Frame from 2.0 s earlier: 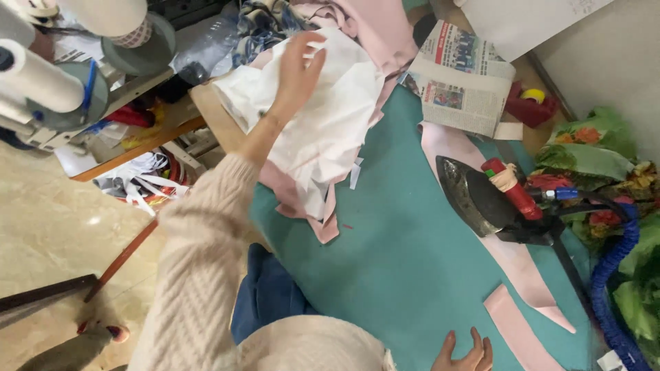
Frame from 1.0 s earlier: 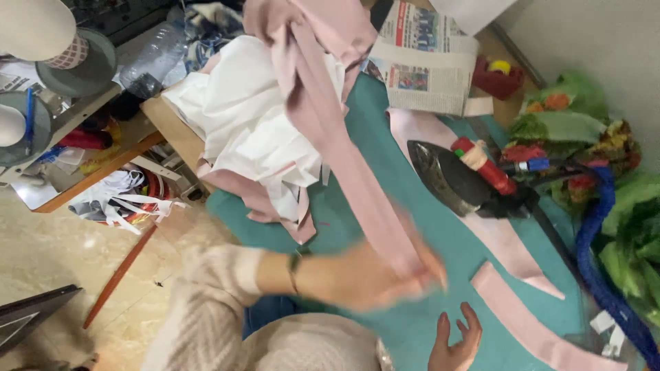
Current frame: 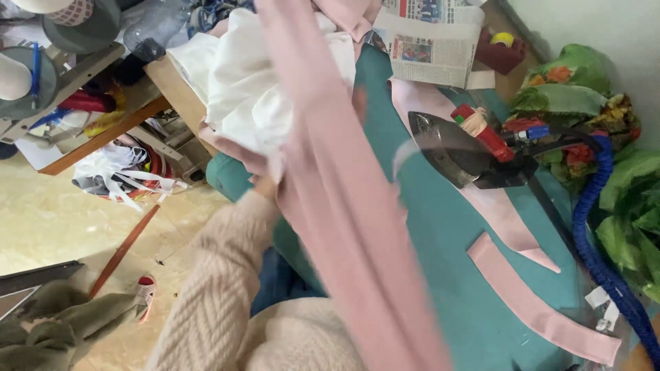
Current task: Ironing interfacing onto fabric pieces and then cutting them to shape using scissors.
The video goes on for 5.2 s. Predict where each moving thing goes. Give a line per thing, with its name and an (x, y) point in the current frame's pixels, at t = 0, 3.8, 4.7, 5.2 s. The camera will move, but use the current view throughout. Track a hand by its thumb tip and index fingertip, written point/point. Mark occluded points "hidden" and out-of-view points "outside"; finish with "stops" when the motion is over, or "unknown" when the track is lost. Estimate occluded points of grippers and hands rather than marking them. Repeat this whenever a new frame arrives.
crumpled pink satin fabric: (345, 206) (542, 307) (595, 334) (595, 334)
long pink fabric panel: hidden outside (416, 146) (501, 157)
left hand: (281, 47)/(320, 54) outside (302, 60)/(311, 69) unknown
right hand: (428, 317)/(428, 331) (532, 319)/(534, 296) (509, 146)/(518, 149) (649, 238)/(654, 239)

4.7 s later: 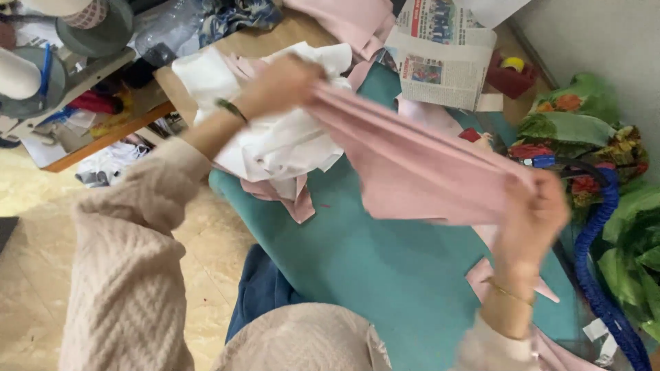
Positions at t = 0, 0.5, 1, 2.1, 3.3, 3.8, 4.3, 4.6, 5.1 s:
long pink fabric panel: (418, 170) (512, 185) (490, 352) (332, 175) (340, 174) (351, 181) (348, 188) (307, 192) (345, 202)
right hand: (510, 178)/(520, 182) (648, 283)/(653, 285) outside outside (455, 368)/outside outside outside outside (427, 291)/(454, 285)

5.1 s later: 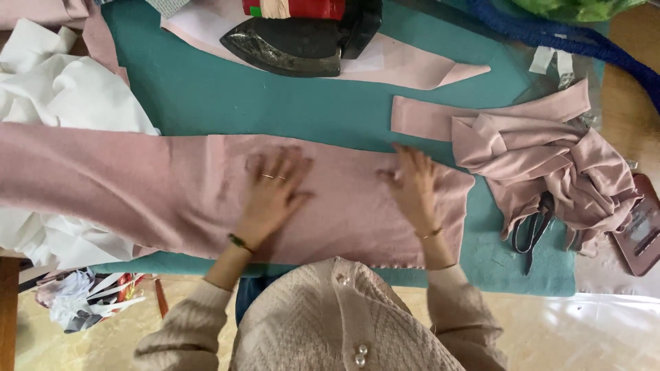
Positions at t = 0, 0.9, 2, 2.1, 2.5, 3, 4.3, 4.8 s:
crumpled pink satin fabric: (549, 173) (554, 174) (541, 131) stops
steam iron with red handle: (299, 41) (299, 41) (302, 31) (303, 33) (338, 59) (400, 194) (365, 38) (367, 45)
left hand: (316, 194)/(312, 159) (298, 180)/(289, 147) (225, 66)/(201, 35) (225, 67)/(202, 36) (226, 65)/(200, 35) (228, 65)/(201, 37) (285, 89)/(265, 56) (281, 87)/(264, 59)
right hand: (376, 172)/(393, 145) (534, 165)/(549, 144) (287, 18)/outside (285, 24)/outside (329, 47)/(326, 29) (402, 177)/(388, 179) (359, 23)/(352, 1) (352, 144)/(361, 114)

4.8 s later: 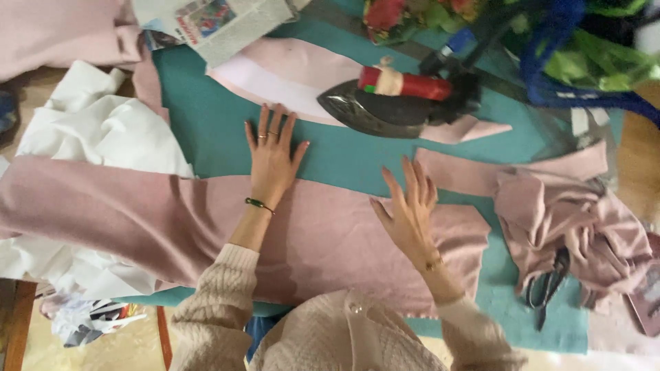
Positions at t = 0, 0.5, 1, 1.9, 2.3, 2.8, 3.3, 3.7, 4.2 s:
crumpled pink satin fabric: (572, 232) (590, 249) (589, 237) (584, 232) stops
curved pink strip with white interfacing: (500, 175) (500, 175) (500, 175) (500, 175) (510, 181) (377, 251) (369, 219) (383, 228) (360, 238)
left hand: (308, 140)/(294, 114) (362, 210)/(362, 187) (434, 273)/(436, 238) (454, 313)/(464, 282) (465, 299)/(472, 293) (346, 244)/(372, 217) (293, 222)/(269, 202) (310, 197)/(292, 179) (266, 204)/(257, 210)
right hand: (372, 197)/(383, 171) (557, 213)/(579, 191) (597, 228)/(624, 201) (428, 199)/(439, 174) (451, 173)/(445, 170) (483, 263)/(474, 251) (474, 237)/(480, 234) (476, 239)/(491, 229) (472, 239)/(481, 234)

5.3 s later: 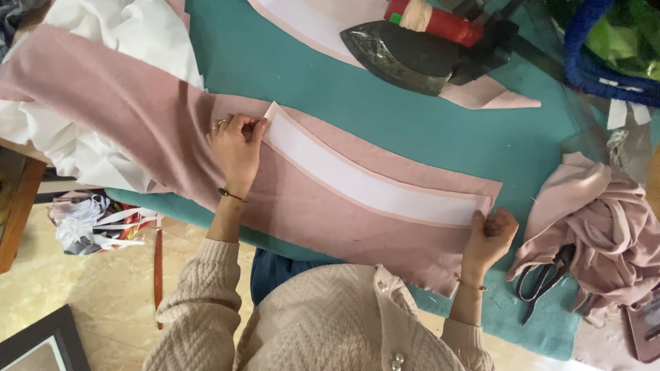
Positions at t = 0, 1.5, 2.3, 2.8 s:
left hand: (267, 121)/(255, 125) (265, 149)/(254, 131) (270, 127)/(249, 125) (270, 128)/(257, 128)
right hand: (480, 216)/(500, 212) (503, 279)/(523, 272) (482, 223)/(492, 220) (489, 216)/(490, 220)

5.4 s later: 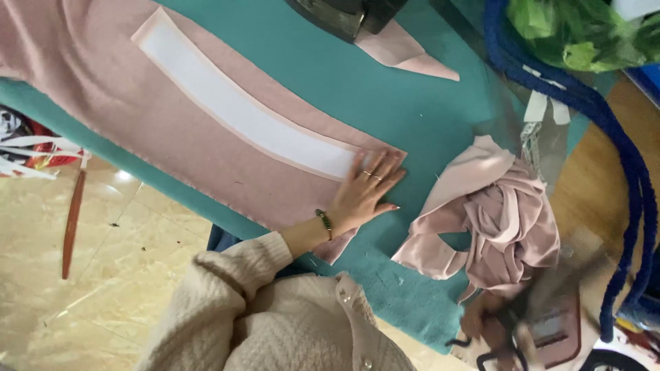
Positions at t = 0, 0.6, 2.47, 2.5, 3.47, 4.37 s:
black tailor's scissors: (526, 309) (440, 208) (459, 187) (459, 187) (451, 180) (440, 174)
left hand: (398, 211)/(405, 170) (343, 176)/(346, 153) (383, 227)/(385, 181) stops
right hand: (495, 354)/(473, 317) (424, 227)/(443, 200) (476, 194)/(456, 193) (478, 198)/(450, 188) (466, 192)/(438, 175) (429, 168)/(470, 176)

